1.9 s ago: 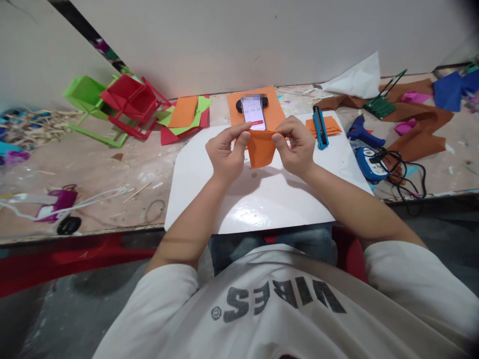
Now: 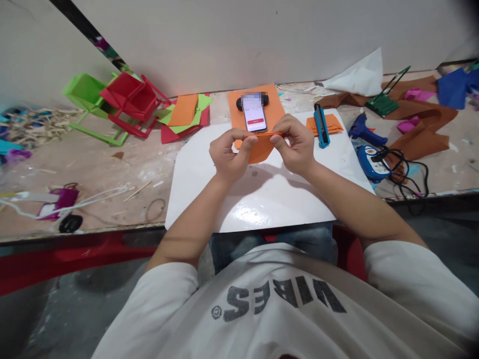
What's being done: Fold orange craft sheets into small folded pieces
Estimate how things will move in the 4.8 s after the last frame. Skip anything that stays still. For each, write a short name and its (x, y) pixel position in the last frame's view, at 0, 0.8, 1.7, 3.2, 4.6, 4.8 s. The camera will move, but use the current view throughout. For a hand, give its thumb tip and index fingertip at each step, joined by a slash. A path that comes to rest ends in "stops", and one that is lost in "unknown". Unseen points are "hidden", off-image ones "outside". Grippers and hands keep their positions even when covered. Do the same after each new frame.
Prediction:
orange craft sheet: (260, 148) (263, 150) (263, 148) (263, 157) (268, 148) (267, 148)
left hand: (254, 137)/(251, 140) (258, 143)/(259, 142) (261, 133)/(258, 135) (258, 136)/(259, 141) (258, 142)/(258, 131) (257, 134)/(258, 134)
right hand: (270, 137)/(272, 139) (265, 146)/(268, 144) (265, 138)/(270, 138) (265, 140)/(267, 141) (275, 127)/(275, 130) (275, 128)/(275, 130)

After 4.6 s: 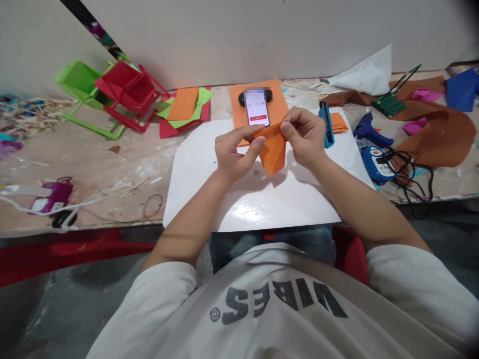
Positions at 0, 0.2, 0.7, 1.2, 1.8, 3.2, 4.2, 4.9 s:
orange craft sheet: (272, 147) (271, 146) (269, 145) (269, 151) (264, 148) (279, 127) (275, 110) (272, 111)
left hand: (262, 139)/(262, 128) (261, 131)/(261, 131) (258, 128)/(258, 136) (265, 142)/(264, 136) (259, 131)/(253, 138) (267, 145)/(257, 151) (274, 128)/(265, 150) (271, 129)/(260, 148)
right hand: (280, 124)/(279, 127) (281, 125)/(280, 127) (281, 128)/(281, 131) (269, 138)/(274, 141) (264, 139)/(271, 144) (283, 108)/(287, 117) (273, 111)/(276, 137) (310, 88)/(305, 92)

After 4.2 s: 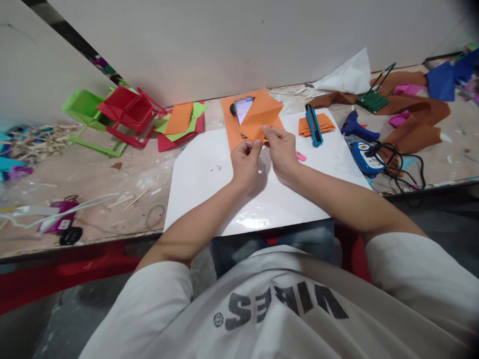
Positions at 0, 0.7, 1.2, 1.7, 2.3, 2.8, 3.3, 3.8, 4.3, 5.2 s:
orange craft sheet: (260, 116) (259, 117) (260, 124) (257, 130) (256, 132) (261, 128) (260, 138) (260, 145) (258, 142) (268, 127)
left hand: (262, 133)/(256, 153) (260, 134)/(251, 152) (250, 126)/(251, 128) (243, 123)/(241, 132) (245, 119)/(240, 140) (255, 133)/(248, 133) (250, 146)/(254, 142) (258, 139)/(259, 143) (242, 134)/(245, 140) (259, 145)/(253, 152)
right hand: (259, 117)/(265, 141) (292, 93)/(289, 98) (267, 124)/(275, 116) (266, 131)/(271, 120) (259, 128)/(269, 120) (262, 123)/(277, 117) (257, 128)/(257, 123) (263, 130)/(259, 137) (263, 127)/(265, 135) (268, 117)/(279, 117)

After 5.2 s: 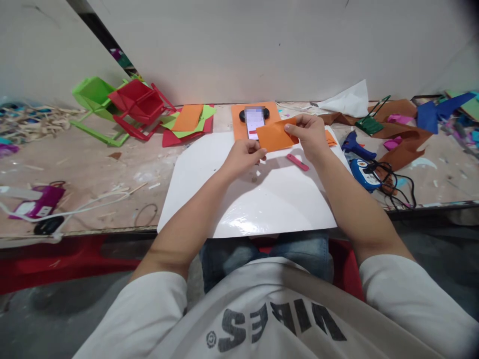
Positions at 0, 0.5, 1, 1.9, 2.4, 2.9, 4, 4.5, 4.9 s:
orange craft sheet: (277, 136) (270, 119) (274, 125) (262, 140) (266, 136) (260, 133) stops
left hand: (266, 151)/(260, 157) (271, 140)/(261, 152) (275, 145)/(267, 156) (277, 157)/(260, 124) (271, 158)/(253, 115) (256, 146)/(259, 124) (257, 147)/(263, 129) (254, 141)/(261, 123) (251, 141)/(258, 124)
right hand: (278, 127)/(288, 128) (269, 125)/(263, 144) (309, 99)/(293, 117) (254, 149)/(264, 152) (269, 153)/(266, 138) (266, 137)/(279, 125) (269, 131)/(287, 108) (268, 131)/(283, 110) (269, 134)/(287, 121)

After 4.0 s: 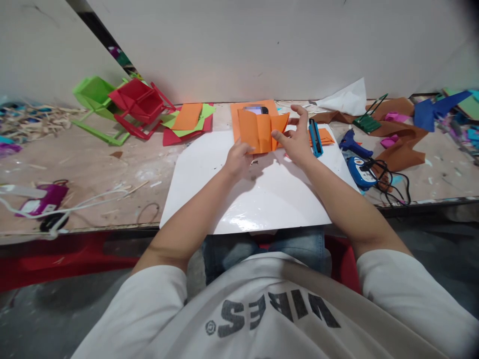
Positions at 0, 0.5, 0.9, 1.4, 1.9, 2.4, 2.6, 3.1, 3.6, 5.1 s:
orange craft sheet: (262, 132) (260, 130) (260, 129) (257, 129) (259, 133) (247, 187) (254, 192) stops
left hand: (256, 145)/(262, 127) (253, 140)/(259, 122) (250, 139)/(257, 122) (248, 136)/(258, 124) (262, 151)/(250, 115) (253, 197)/(257, 206) (262, 215)/(266, 216) (268, 229)/(272, 210) (266, 229)/(272, 211) (265, 207)/(262, 202)
right hand: (268, 129)/(285, 107) (267, 130)/(281, 109) (268, 133)/(285, 119) (268, 131)/(277, 134) (263, 131)/(271, 140) (266, 177)/(272, 183) (282, 189)/(285, 196) (279, 211)/(283, 206) (275, 211)/(280, 210) (273, 205)/(273, 199)

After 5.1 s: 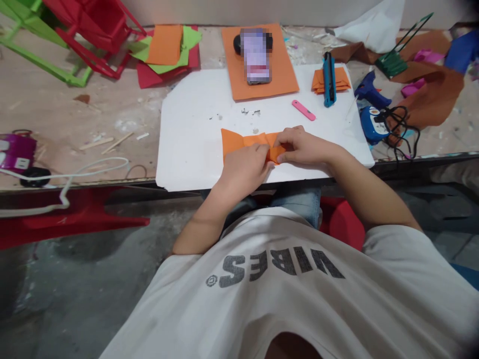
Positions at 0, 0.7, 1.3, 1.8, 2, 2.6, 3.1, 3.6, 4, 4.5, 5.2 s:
orange craft sheet: (253, 145) (254, 147) (256, 146) (255, 146) (256, 145) (256, 143) (254, 144) (257, 145) (262, 160) (279, 164) (264, 148)
left hand: (269, 161)/(265, 157) (272, 151)/(266, 149) (269, 149)/(264, 147) (269, 148)/(264, 145) (266, 147)/(263, 146) (283, 178)/(278, 159) (276, 187)/(279, 158) (275, 181)/(278, 157) (282, 193)/(274, 176) (254, 144)/(262, 140) (267, 170)/(271, 170)
right hand: (277, 160)/(276, 155) (273, 160)/(280, 152) (273, 150)/(282, 151) (278, 147)/(281, 144) (282, 143)/(279, 140) (282, 150)/(276, 156) (278, 147)/(266, 146) (285, 127)/(288, 135) (278, 166)/(288, 164) (299, 152)/(290, 154) (292, 165)/(281, 165)

